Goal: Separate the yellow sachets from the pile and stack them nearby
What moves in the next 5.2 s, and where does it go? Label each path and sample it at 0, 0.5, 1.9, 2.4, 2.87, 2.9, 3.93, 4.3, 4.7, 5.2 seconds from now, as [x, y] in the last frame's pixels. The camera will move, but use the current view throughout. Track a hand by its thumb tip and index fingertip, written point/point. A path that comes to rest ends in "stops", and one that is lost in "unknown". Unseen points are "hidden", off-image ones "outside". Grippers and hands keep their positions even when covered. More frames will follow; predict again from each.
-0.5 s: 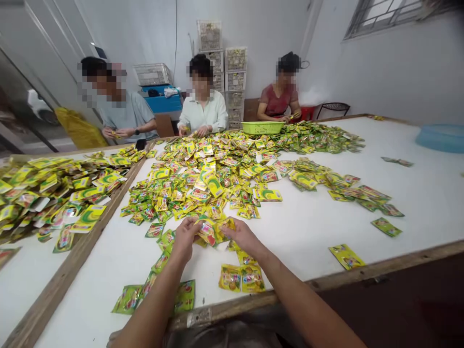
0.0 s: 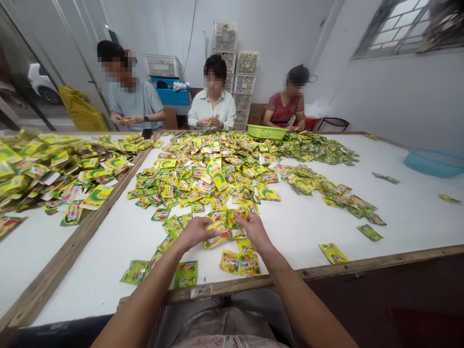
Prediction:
yellow-green fruit-print carton: [217, 236] [213, 226] [209, 227] [207, 228] [123, 194] [105, 191] [88, 207] stops
small bunch of yellow and green sachets: [235, 219] [235, 219] [224, 222] hidden hidden hidden hidden hidden hidden hidden
small bunch of yellow and green sachets: hidden hidden hidden hidden hidden hidden [217, 208] [224, 205] [237, 196] [241, 192]
left hand: [222, 232]/[215, 234] [217, 224]/[216, 223] [216, 223]/[215, 222] [215, 223]/[214, 222] [139, 195]/[128, 194] [131, 193]/[118, 191] [214, 202]/[213, 210] [224, 210]/[218, 204] [227, 175]/[219, 171] [219, 187]/[217, 183]
right hand: [234, 213]/[232, 215] [232, 216]/[232, 217] [223, 220]/[225, 222] [215, 227]/[222, 219] [216, 199]/[214, 195] [217, 200]/[214, 193] [217, 205]/[219, 208] [220, 205]/[220, 207] [232, 196]/[232, 195] [236, 191]/[236, 189]

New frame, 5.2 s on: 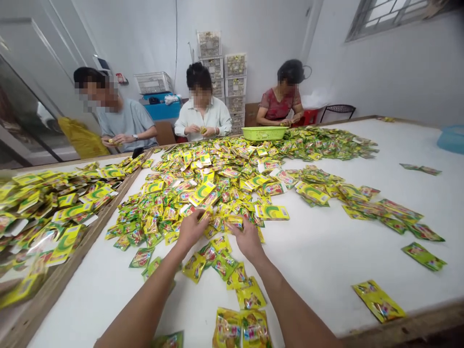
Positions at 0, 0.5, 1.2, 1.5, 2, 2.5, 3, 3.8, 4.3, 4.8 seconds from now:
yellow-green fruit-print carton: [204, 215] [199, 254] [202, 258] [201, 257] [195, 265] [107, 236] hidden hidden hidden hidden
small bunch of yellow and green sachets: [235, 222] [230, 226] [215, 239] hidden hidden hidden hidden hidden hidden hidden
small bunch of yellow and green sachets: hidden hidden hidden hidden hidden [219, 259] [219, 242] [209, 241] [191, 240] [203, 244]
left hand: [207, 218]/[206, 211] [202, 246]/[200, 241] [205, 253]/[203, 245] [200, 249]/[198, 241] [197, 251]/[198, 247] [115, 232]/[102, 233] [206, 249]/[196, 248] [198, 246]/[196, 235] [182, 244]/[181, 238] [191, 243]/[192, 239]
right hand: [227, 222]/[229, 218] [221, 227]/[224, 225] [210, 246]/[211, 241] [210, 239]/[212, 244] [194, 254]/[197, 262] [219, 267]/[231, 258] [220, 242]/[223, 236] [215, 232]/[226, 237] [215, 250]/[210, 245] [209, 237]/[212, 233]

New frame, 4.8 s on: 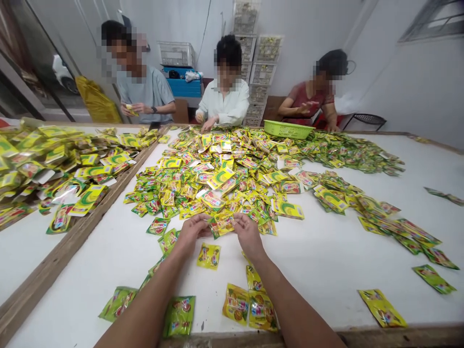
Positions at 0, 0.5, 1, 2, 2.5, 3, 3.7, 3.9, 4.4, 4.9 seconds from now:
yellow-green fruit-print carton: [220, 178] [220, 178] [223, 180] [211, 220] [218, 241] [221, 233] [224, 237] [223, 242] [229, 237] [222, 236]
small bunch of yellow and green sachets: [223, 224] [235, 223] [248, 214] [239, 219] [235, 222] [241, 219] [238, 223] [236, 224] hidden hidden
left hand: [212, 222]/[212, 218] [217, 208]/[213, 212] [223, 200]/[211, 184] [210, 216]/[205, 206] [219, 228]/[220, 227] [224, 231]/[220, 227] [226, 235]/[221, 229] [231, 234]/[227, 230] [238, 246]/[233, 239] [234, 243]/[228, 234]
right hand: [229, 219]/[231, 217] [231, 218]/[230, 220] [245, 211]/[244, 212] [239, 217]/[239, 217] [234, 219]/[233, 220] [241, 216]/[247, 224] [237, 222]/[249, 229] [234, 223]/[235, 219] [235, 217]/[242, 220] [231, 225]/[239, 229]

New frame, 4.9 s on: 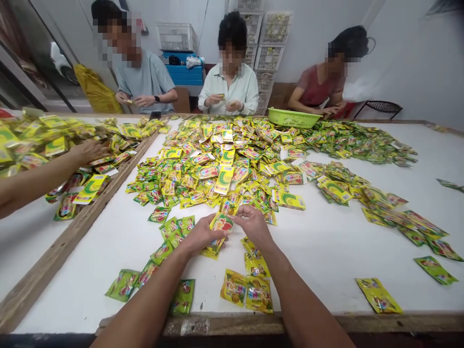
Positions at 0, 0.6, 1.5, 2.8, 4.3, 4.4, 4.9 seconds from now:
yellow-green fruit-print carton: [221, 225] [221, 226] [136, 185] [69, 200] stops
yellow-green fruit-print carton: hidden hidden hidden hidden [218, 210] [221, 207] [225, 229]
small bunch of yellow and green sachets: hidden hidden [240, 198] [238, 209] [240, 215] [239, 214] [244, 202]
left hand: [233, 232]/[228, 224] [229, 226]/[227, 220] [145, 191]/[136, 193] [234, 209]/[223, 206] [219, 201]/[221, 206] [215, 203]/[215, 206] [232, 226]/[222, 216]
right hand: [230, 214]/[238, 219] [231, 214]/[231, 213] [238, 203]/[239, 194] [242, 203]/[245, 207] [237, 212]/[233, 207] [234, 211]/[231, 206] [243, 201]/[241, 199]

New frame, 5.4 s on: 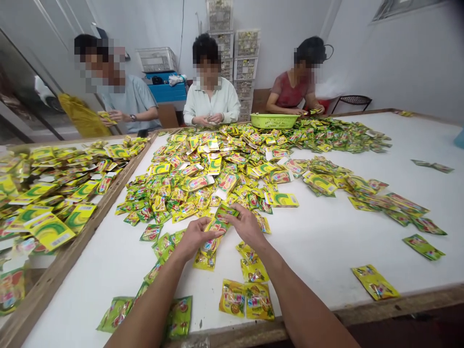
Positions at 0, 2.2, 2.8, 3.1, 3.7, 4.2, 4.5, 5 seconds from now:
yellow-green fruit-print carton: hidden hidden [146, 230] [154, 232] [190, 257] [181, 249] [184, 255] [185, 260]
green sachet: hidden hidden [175, 240] [187, 239] [206, 239] [186, 233] [191, 238] hidden
yellow sachet: [205, 259] [205, 259] [205, 259] [205, 259] [205, 259] [206, 257] [210, 237] [204, 242]
right hand: [223, 214]/[225, 212] [231, 192]/[220, 185] [167, 231]/[166, 218] [191, 242]/[189, 232] [209, 232]/[202, 235] [207, 252]/[213, 246] [209, 237]/[215, 236] [204, 237]/[219, 234]

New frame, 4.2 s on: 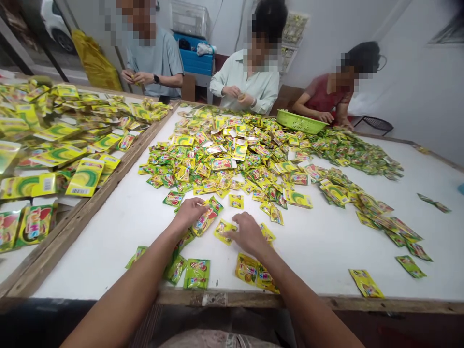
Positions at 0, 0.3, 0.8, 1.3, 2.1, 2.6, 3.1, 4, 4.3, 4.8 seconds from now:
yellow-green fruit-print carton: [205, 219] [209, 225] [213, 229] [211, 230] [214, 228] hidden hidden hidden hidden hidden
yellow sachet: [225, 232] [237, 215] [232, 218] [227, 215] hidden hidden hidden hidden hidden hidden
small bunch of yellow and green sachets: hidden hidden hidden hidden hidden hidden hidden [244, 203] [244, 212] [250, 211]
left hand: [214, 207]/[207, 208] [219, 212]/[212, 214] [224, 217]/[223, 218] [225, 222]/[222, 216] [224, 212]/[225, 213] unknown
right hand: [227, 227]/[233, 223] [237, 215]/[241, 215] [232, 214]/[246, 213] [229, 212]/[236, 215] [222, 220]/[230, 207] [345, 244]/[359, 245] [268, 202]/[267, 190] [255, 203]/[256, 200] [245, 208]/[244, 206] [248, 208]/[246, 210]

